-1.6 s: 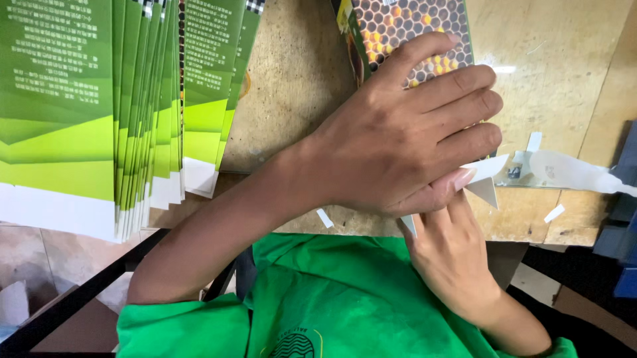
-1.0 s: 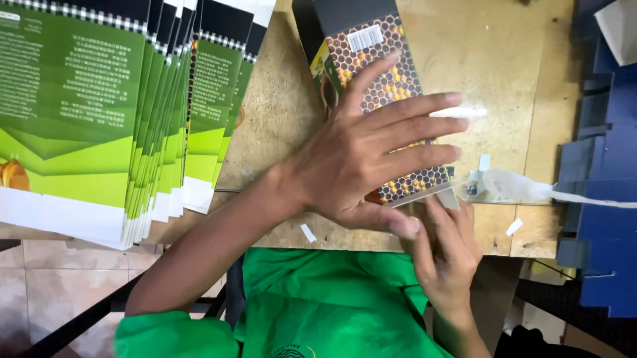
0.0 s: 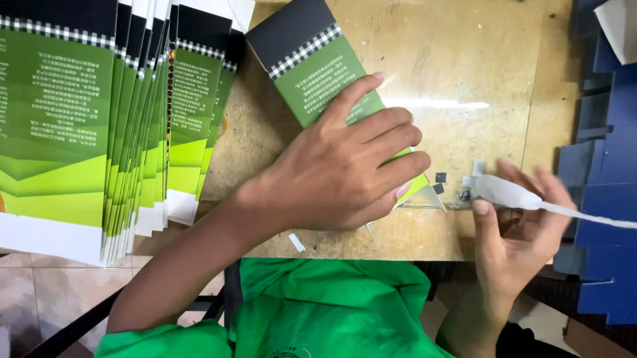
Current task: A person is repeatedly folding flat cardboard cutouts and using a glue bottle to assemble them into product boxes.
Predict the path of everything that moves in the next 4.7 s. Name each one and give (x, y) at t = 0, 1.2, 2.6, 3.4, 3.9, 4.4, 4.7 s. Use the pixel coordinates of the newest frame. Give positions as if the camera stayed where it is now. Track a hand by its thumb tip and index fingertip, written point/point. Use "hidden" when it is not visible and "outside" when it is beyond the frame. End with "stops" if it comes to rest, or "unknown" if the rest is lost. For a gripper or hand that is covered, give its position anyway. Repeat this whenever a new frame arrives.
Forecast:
green and black honey box: (343, 104) (333, 108) (333, 103) (344, 106) (347, 110) (345, 111) (357, 107)
white plastic glue bottle: (508, 193) (486, 264) (507, 193) stops
left hand: (407, 181)/(417, 160) (393, 173)/(399, 158) (392, 179)/(397, 160) (409, 174)/(406, 160) (406, 175)/(413, 164) (406, 176)/(416, 163) (435, 224)/(448, 168)
right hand: (480, 197)/(539, 171) (472, 250)/(489, 250) (532, 271)/(542, 272) (382, 221)/(379, 226) (403, 218)/(376, 200) (422, 244)/(425, 238) (423, 231)/(436, 202)

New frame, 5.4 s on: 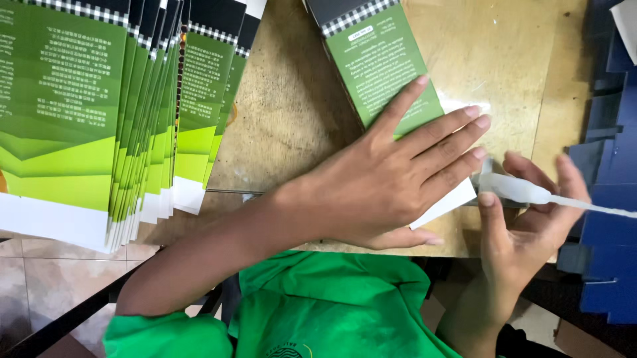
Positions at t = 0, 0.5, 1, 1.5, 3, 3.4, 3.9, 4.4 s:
green and black honey box: (393, 94) (389, 73) (395, 77) (394, 78) (441, 92) (457, 94) (428, 109) (444, 101)
white plastic glue bottle: (516, 189) (542, 279) (505, 245) (505, 245) (540, 194) stops
left hand: (438, 244)/(481, 150) (432, 153)/(434, 158) (443, 148)/(458, 160) (443, 147)/(455, 159) (487, 167)/(483, 190) (505, 162)/(506, 186) (472, 180)/(460, 195) (494, 180)/(495, 192)
right hand: (486, 190)/(560, 160) (557, 282)/(559, 271) (501, 224)/(513, 234) (502, 224)/(517, 236) (427, 221)/(429, 205) (394, 237)/(418, 221) (380, 221)/(416, 189) (422, 223)/(426, 205)

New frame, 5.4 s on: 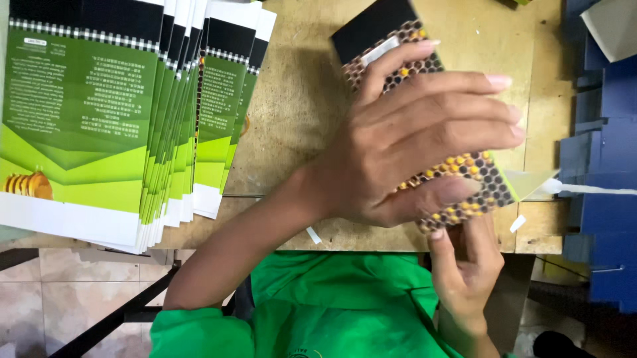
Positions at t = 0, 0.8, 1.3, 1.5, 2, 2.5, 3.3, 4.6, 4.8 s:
green and black honey box: (423, 119) (376, 92) (389, 95) (381, 97) (379, 101) (378, 101) (383, 101) stops
white plastic glue bottle: (545, 185) (545, 185) (517, 193) (530, 254) (501, 248) (495, 240) (544, 192) (520, 178) (520, 178)
left hand: (469, 183)/(515, 139) (471, 102)/(430, 108) (477, 106)/(429, 114) (470, 110)/(422, 116) (470, 111)/(426, 118) (465, 104)/(423, 122) (467, 122)/(435, 123) (473, 126)/(432, 132) (476, 126)/(428, 124)
right hand: (439, 226)/(450, 196) (478, 249)/(483, 225) (503, 191)/(513, 172) (537, 270)/(533, 255) (501, 235)/(517, 243) (492, 225)/(510, 234) (538, 195)/(573, 174) (368, 213)/(387, 194) (357, 211)/(382, 190)

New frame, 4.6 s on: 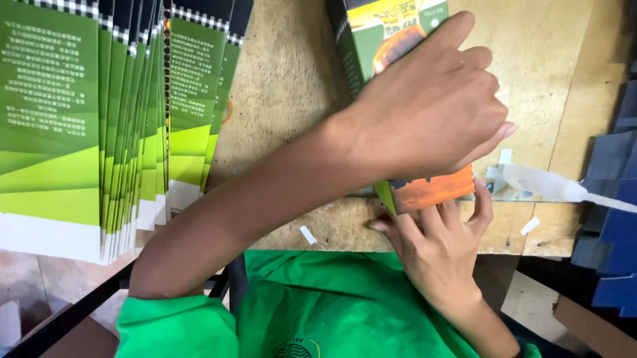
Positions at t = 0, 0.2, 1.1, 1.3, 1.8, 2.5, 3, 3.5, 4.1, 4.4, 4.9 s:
green and black honey box: (406, 89) (406, 87) (401, 97) (409, 110) (538, 188) (498, 238) (472, 230) (449, 227) (452, 237) (453, 236) (458, 240)
left hand: (513, 126)/(457, 127) (516, 126)/(454, 118) (541, 136)/(502, 129) (438, 141)/(394, 13) outside/(464, 295) (404, 319)/(389, 236) (412, 316)/(487, 307) (418, 351)/(471, 251) (428, 282)/(372, 144) (439, 299)/(458, 191) (454, 323)/(453, 203)
right hand: (372, 216)/(396, 193) (361, 213)/(390, 191) (477, 285)/(475, 255) (517, 265)/(474, 145) (468, 257)/(569, 149) (443, 309)/(631, 251) (465, 274)/(516, 244) (489, 301)/(467, 224) (498, 282)/(591, 195) (489, 277)/(564, 131) (496, 310)/(533, 189)

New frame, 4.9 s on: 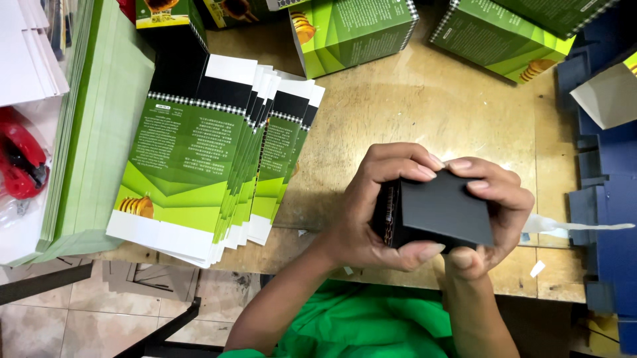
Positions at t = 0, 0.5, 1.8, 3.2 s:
green and black honey box: (436, 209) (445, 215) (433, 231) (437, 230)
left hand: (437, 247)/(422, 175) (426, 187)/(438, 183) (435, 306)/(430, 212) (460, 283)/(432, 223)
right hand: (465, 253)/(478, 192) (473, 191)/(469, 178) (429, 272)/(450, 205) (517, 319)/(506, 265)

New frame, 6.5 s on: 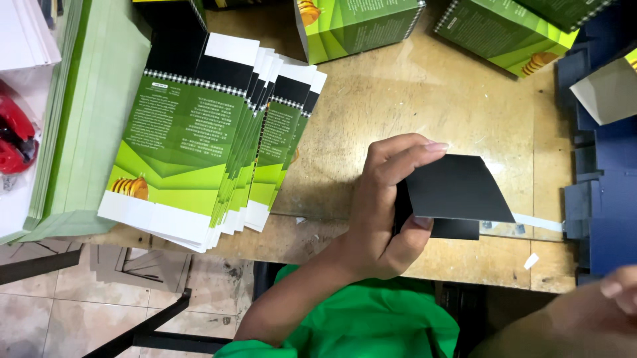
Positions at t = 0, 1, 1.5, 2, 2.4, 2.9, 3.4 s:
left hand: (421, 212)/(434, 152) (430, 211)/(433, 153) (447, 246)/(438, 156) (450, 253)/(447, 163) (451, 252)/(447, 165) (463, 260)/(453, 168) (476, 257)/(464, 199)

